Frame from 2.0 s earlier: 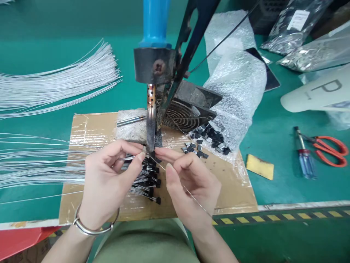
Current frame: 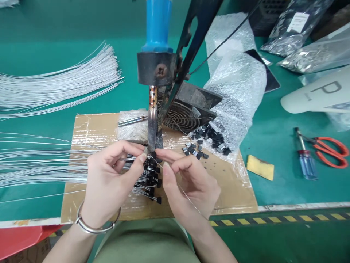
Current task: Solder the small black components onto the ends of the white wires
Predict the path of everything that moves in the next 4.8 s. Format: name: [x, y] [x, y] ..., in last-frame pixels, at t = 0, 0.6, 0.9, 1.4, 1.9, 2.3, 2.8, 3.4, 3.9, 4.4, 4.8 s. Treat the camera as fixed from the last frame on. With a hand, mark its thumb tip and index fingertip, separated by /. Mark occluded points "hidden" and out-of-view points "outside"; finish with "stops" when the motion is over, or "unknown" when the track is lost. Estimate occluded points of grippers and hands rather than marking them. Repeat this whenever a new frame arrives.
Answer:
thin solder wire: [182, 190] [179, 192] [179, 192] [178, 193] [179, 192] [178, 192] [180, 193] [237, 179] [236, 176] [248, 186] [184, 209]
small bunch of white wires: hidden hidden hidden hidden hidden hidden hidden [38, 112] [13, 108] outside [50, 169]
left hand: [147, 158]/[145, 159] [147, 159]/[146, 160] [146, 158]/[146, 160] [146, 158]/[146, 162] [146, 159]/[146, 162] [145, 158]/[146, 162] [143, 159]/[144, 162] [87, 100]/[84, 99] [72, 87]/[71, 97] [63, 142]/[62, 147] [97, 180]/[98, 186]
right hand: [161, 167]/[167, 178] [161, 167]/[164, 178] [161, 168]/[164, 180] [160, 169]/[162, 179] [160, 167]/[163, 178] [160, 166]/[162, 177] [163, 168]/[167, 178] [220, 151]/[224, 161] [216, 149]/[222, 159] [229, 152]/[231, 158] [153, 192]/[154, 198]

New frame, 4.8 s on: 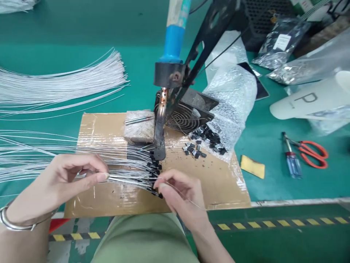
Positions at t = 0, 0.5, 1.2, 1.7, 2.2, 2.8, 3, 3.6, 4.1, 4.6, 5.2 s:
thin solder wire: [186, 199] [183, 197] [178, 194] [196, 187] [186, 186] [185, 181] [185, 181] [185, 182] [184, 181] [183, 182] [186, 180]
small bunch of white wires: [63, 159] [69, 161] [79, 160] [82, 161] stops
left hand: [105, 173]/[105, 178] [103, 176]/[103, 182] [150, 178]/[151, 186] [148, 169]/[145, 175] [150, 169]/[148, 176] [149, 170]/[147, 177] [148, 170]/[147, 177] [147, 169]/[147, 176] [147, 168]/[146, 174] [148, 166]/[147, 171] [147, 170]/[147, 174]
right hand: [157, 183]/[158, 191] [151, 181]/[157, 191] [154, 179]/[154, 189] [182, 163]/[162, 171] [157, 170]/[153, 168] [159, 169]/[155, 172] [159, 169]/[156, 173] [159, 168]/[154, 170] [160, 167]/[155, 171] [159, 168]/[154, 167] [159, 169]/[158, 172]

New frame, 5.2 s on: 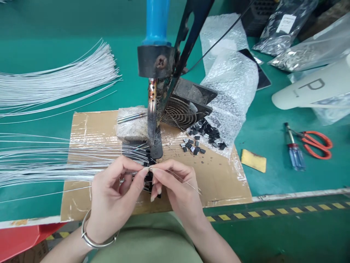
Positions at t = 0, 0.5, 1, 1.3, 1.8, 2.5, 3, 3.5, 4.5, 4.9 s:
thin solder wire: [183, 181] [183, 180] [189, 179] [227, 169] [227, 179] [191, 184] [189, 185] [190, 187] [183, 186] [185, 183]
small bunch of white wires: [68, 167] [69, 166] [71, 166] [71, 167] [72, 166] [72, 167] [72, 167] [74, 165] [72, 158] [72, 156]
small black component: hidden hidden hidden [198, 150] [198, 162] [155, 167] [152, 166] [153, 162] [153, 151] [153, 150]
left hand: [142, 171]/[142, 175] [143, 171]/[143, 173] [143, 166]/[143, 169] [142, 166]/[144, 167] [144, 167]/[145, 170] [146, 170]/[146, 171] [147, 169]/[150, 172] [148, 168]/[151, 173] [146, 157]/[146, 160] [145, 153]/[145, 157]
right hand: [153, 170]/[152, 174] [155, 169]/[153, 171] [176, 162]/[161, 163] [203, 152]/[203, 150] [197, 160]/[200, 158] [158, 164]/[155, 164] [155, 165]/[153, 164] [167, 160]/[153, 160] [165, 166]/[169, 175] [162, 161]/[168, 170]

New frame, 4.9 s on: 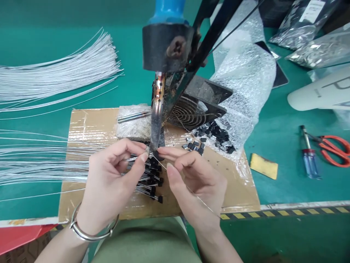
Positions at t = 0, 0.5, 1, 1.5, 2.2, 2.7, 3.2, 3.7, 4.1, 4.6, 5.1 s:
thin solder wire: [191, 193] [193, 191] [194, 191] [193, 191] [192, 192] [191, 193] [190, 193] [188, 194] [187, 194] [185, 195] [182, 198]
small bunch of white wires: [66, 160] [65, 159] [63, 159] [61, 160] [60, 161] [59, 161] [58, 161] stops
right hand: [166, 166]/[173, 177] [166, 165]/[173, 176] [166, 165]/[173, 176] [167, 165]/[174, 177] [166, 164]/[172, 176] [165, 164]/[171, 176] [165, 166]/[170, 178] [163, 166]/[168, 176] [162, 166]/[165, 176] [161, 166]/[165, 176] [160, 167]/[162, 176]

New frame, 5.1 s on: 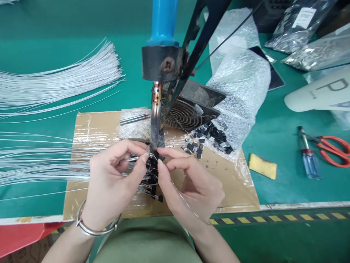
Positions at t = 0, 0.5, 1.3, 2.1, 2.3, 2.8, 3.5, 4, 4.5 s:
thin solder wire: [180, 194] [180, 194] [180, 194] [202, 185] [203, 176] [197, 183] [241, 175] [241, 176] [243, 183]
small bunch of white wires: [66, 103] [66, 103] [66, 103] [66, 103] [66, 103] [66, 103] [40, 107] outside outside
left hand: [149, 156]/[150, 160] [148, 155]/[149, 160] [148, 156]/[150, 161] [146, 158]/[145, 162] [146, 158]/[145, 161] [146, 160]/[145, 162] [96, 97]/[94, 96] [62, 79]/[67, 86] [89, 172]/[85, 180]
right hand: [160, 166]/[161, 174] [161, 165]/[162, 172] [160, 165]/[161, 170] [184, 156]/[178, 159] [196, 158]/[179, 154] [186, 161]/[183, 174] [225, 153]/[223, 162] [221, 153]/[221, 162] [226, 157]/[211, 171]

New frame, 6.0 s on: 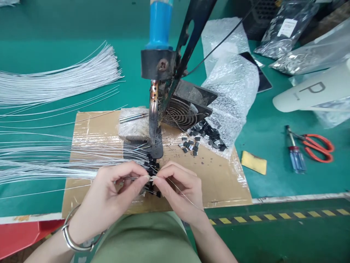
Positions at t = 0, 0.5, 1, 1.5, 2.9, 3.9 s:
thin solder wire: [182, 193] [196, 184] [184, 184] [184, 184] [183, 183] [187, 179]
left hand: [147, 178]/[150, 188] [145, 174]/[148, 182] [145, 172]/[146, 179] [145, 174]/[145, 184] [144, 168]/[144, 173] [143, 172]/[146, 176]
right hand: [152, 178]/[156, 188] [187, 160]/[160, 170] [152, 172]/[150, 171] [152, 173]/[151, 174] [154, 169]/[150, 167] [157, 171]/[154, 175]

